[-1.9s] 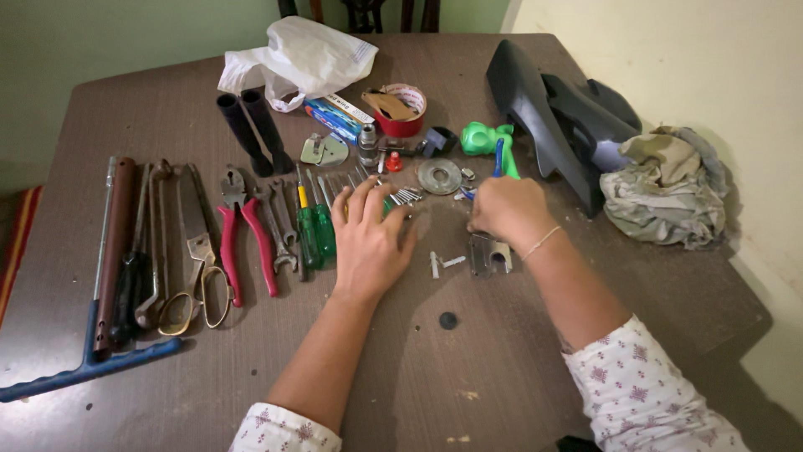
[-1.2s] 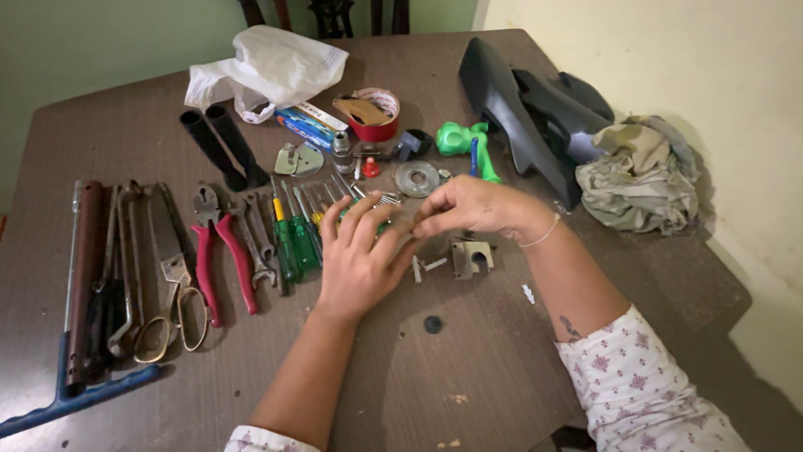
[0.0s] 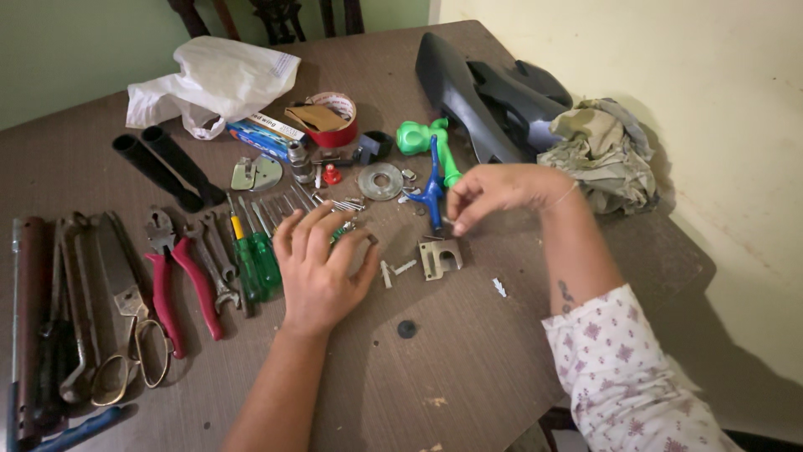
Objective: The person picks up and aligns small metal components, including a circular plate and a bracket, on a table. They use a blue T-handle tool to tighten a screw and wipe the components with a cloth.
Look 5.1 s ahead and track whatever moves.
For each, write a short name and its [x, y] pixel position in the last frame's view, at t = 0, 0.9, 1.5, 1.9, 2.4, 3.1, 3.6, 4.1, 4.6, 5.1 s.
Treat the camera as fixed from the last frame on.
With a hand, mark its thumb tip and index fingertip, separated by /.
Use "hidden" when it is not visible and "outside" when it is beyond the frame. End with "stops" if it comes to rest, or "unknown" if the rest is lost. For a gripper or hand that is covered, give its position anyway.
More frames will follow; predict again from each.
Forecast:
left hand: [372, 245]/[364, 234] [343, 233]/[328, 222] [343, 237]/[326, 226] [344, 237]/[325, 227] [345, 236]/[327, 227] [360, 245]/[350, 233] [358, 244]/[348, 234] [357, 243]/[347, 232] [350, 240]/[338, 230] [343, 241]/[327, 228]
right hand: [464, 232]/[460, 228] [361, 196]/[365, 187] [357, 197]/[359, 191] [362, 199]/[357, 196] [391, 183]/[367, 178] [414, 210]/[411, 190] [429, 185]/[425, 179] [409, 193]/[416, 189] [366, 205]/[359, 195] [349, 220]/[336, 210]

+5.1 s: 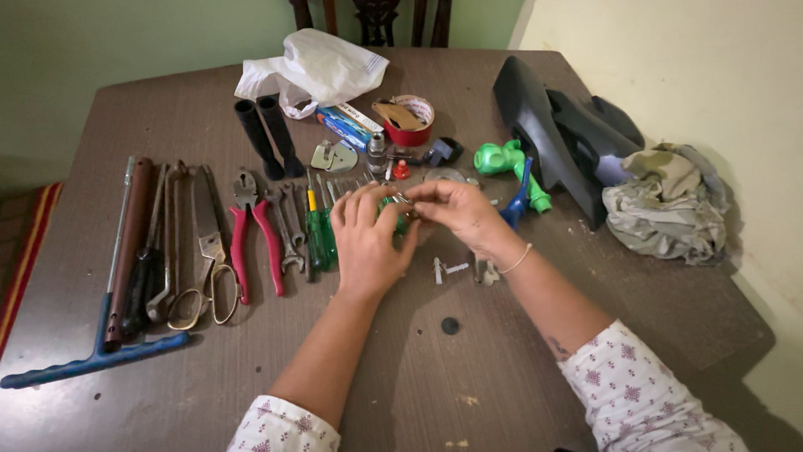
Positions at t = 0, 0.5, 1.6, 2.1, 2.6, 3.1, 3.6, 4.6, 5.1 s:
left hand: [413, 223]/[404, 208] [418, 228]/[415, 206] [425, 234]/[418, 232] [421, 229]/[414, 224] [413, 226]/[408, 223] [407, 221]/[399, 221] [409, 223]/[402, 221] [425, 237]/[424, 211] [427, 238]/[420, 222]
right hand: [419, 207]/[408, 196] [429, 208]/[416, 183] [442, 229]/[415, 196] [437, 211]/[423, 221] [440, 196]/[436, 186] [419, 190]/[423, 182] [438, 184]/[425, 172] [442, 215]/[434, 179] [477, 210]/[479, 205]

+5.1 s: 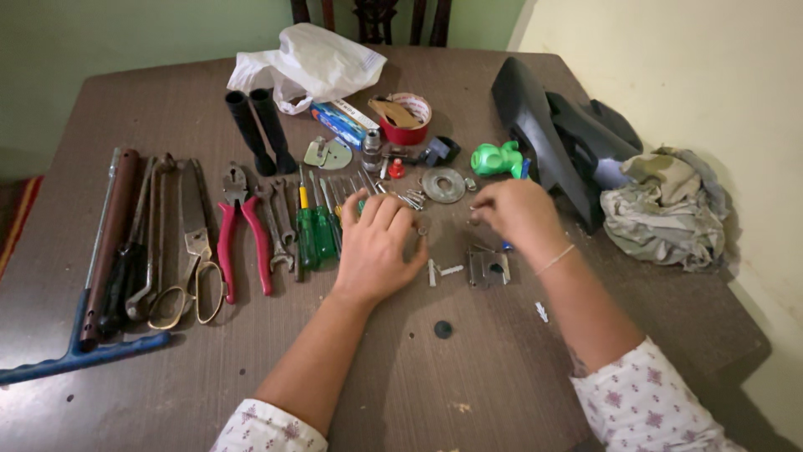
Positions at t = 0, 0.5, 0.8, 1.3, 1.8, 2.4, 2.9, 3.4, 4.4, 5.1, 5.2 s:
small black round disc: [443, 329] [443, 329] [443, 329] [443, 329] [443, 329] [436, 308] [438, 227] [427, 226] [422, 222] hidden hidden
small dark metal nut: [474, 221] [439, 214] [427, 217] [430, 223] [431, 219] [439, 234] stops
left hand: [422, 237]/[415, 219] [421, 232]/[413, 221] [426, 232]/[424, 215] [433, 237]/[426, 223] [429, 229]/[416, 208] [396, 212]/[398, 196] [402, 222]/[406, 207] [429, 234]/[421, 216] [424, 229]/[418, 214] stops
right hand: [475, 208]/[476, 204] [449, 218]/[445, 209] [440, 215]/[427, 213] [444, 221]/[431, 218] [440, 229]/[433, 216] [439, 342]/[427, 312] [445, 237]/[432, 224] [443, 209]/[437, 200] [450, 207]/[447, 195] [449, 225]/[438, 217] [447, 217]/[443, 210]

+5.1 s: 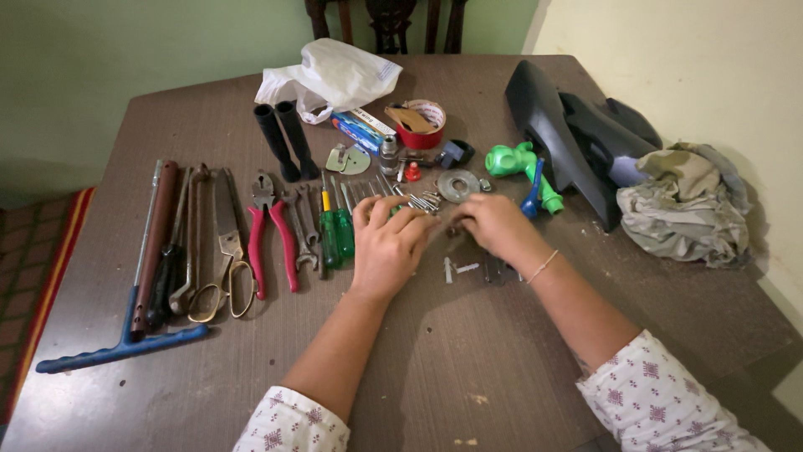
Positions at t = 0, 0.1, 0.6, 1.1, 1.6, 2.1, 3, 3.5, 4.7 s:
crumpled olive and grey cloth: [683, 206] [683, 206] [683, 206] [683, 206] [683, 206] [683, 206] [683, 206] [683, 206] [704, 206]
left hand: [431, 228]/[433, 219] [430, 228]/[433, 218] [436, 227]/[431, 218] [433, 223]/[426, 217] [429, 225]/[428, 218] [435, 231]/[430, 226] [428, 229]/[427, 221] [449, 251]/[441, 241] [455, 254]/[451, 244]
right hand: [462, 225]/[451, 218] [460, 218]/[456, 211] [456, 225]/[448, 217] [447, 233]/[443, 221] [451, 212]/[444, 197] [449, 221]/[439, 203] [505, 176]/[497, 170] [491, 217]/[488, 201] [602, 180]/[620, 146]

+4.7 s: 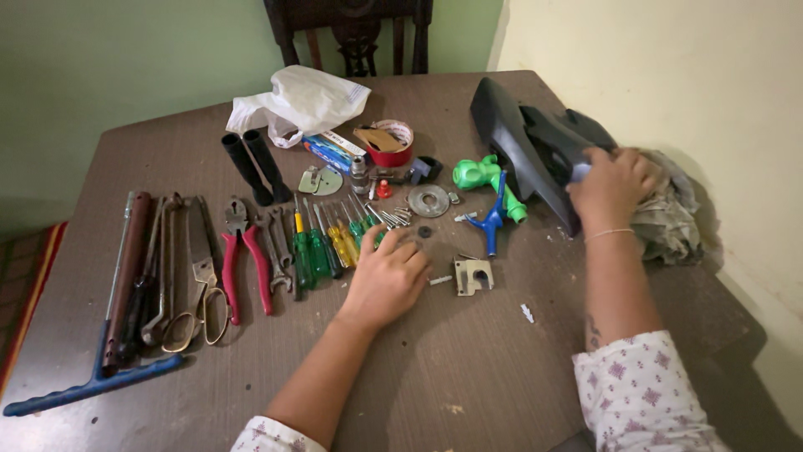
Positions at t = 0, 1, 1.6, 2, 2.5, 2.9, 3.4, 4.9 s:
blue plastic T-handle tool: [493, 220] [532, 211] [520, 212] [508, 216] [505, 220] [471, 221] [451, 223] [383, 195]
crumpled olive and grey cloth: [659, 211] [655, 203] [667, 214] [655, 214] [649, 214] [646, 216] [640, 221] [576, 246]
left hand: [427, 271]/[423, 261] [505, 232]/[493, 218] [504, 225]/[488, 212] [501, 229]/[488, 217] [498, 234]/[479, 227] [461, 241]/[453, 233] [435, 236]/[437, 228] [384, 201]/[392, 178]
right hand: [567, 190]/[581, 157] [627, 137]/[640, 143] [573, 150]/[579, 149] [540, 172]/[547, 160] [529, 181]/[533, 173] [529, 171]/[534, 164] [525, 171]/[510, 169] [425, 257]/[401, 252]

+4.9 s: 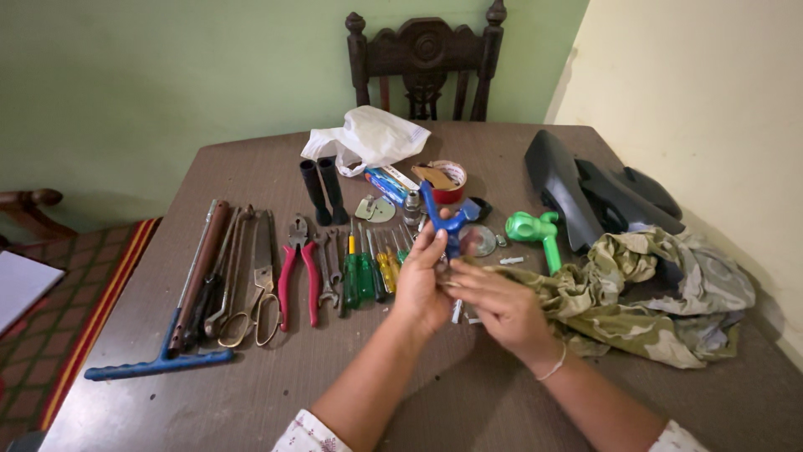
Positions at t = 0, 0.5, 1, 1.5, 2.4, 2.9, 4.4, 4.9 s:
blue plastic T-handle tool: [448, 227] [468, 251] [424, 239] [452, 246] [475, 250] [496, 266] [496, 269] [508, 275]
crumpled olive and grey cloth: [634, 298] [643, 301] [612, 304] [619, 305] [627, 300] [648, 298] [619, 307] [623, 302]
left hand: [438, 233]/[448, 213] [452, 241]/[474, 235] [407, 226]/[432, 223] [442, 251]/[472, 234] [469, 253]/[473, 233] [466, 274]/[500, 228] [494, 279]/[484, 256] [498, 278]/[492, 284]
right hand: [472, 292]/[450, 284] [490, 280]/[500, 228] [442, 327]/[420, 297] [454, 311]/[440, 258] [551, 238]/[553, 223] [506, 263]/[496, 249] [514, 254]/[514, 228] [564, 228]/[556, 231]

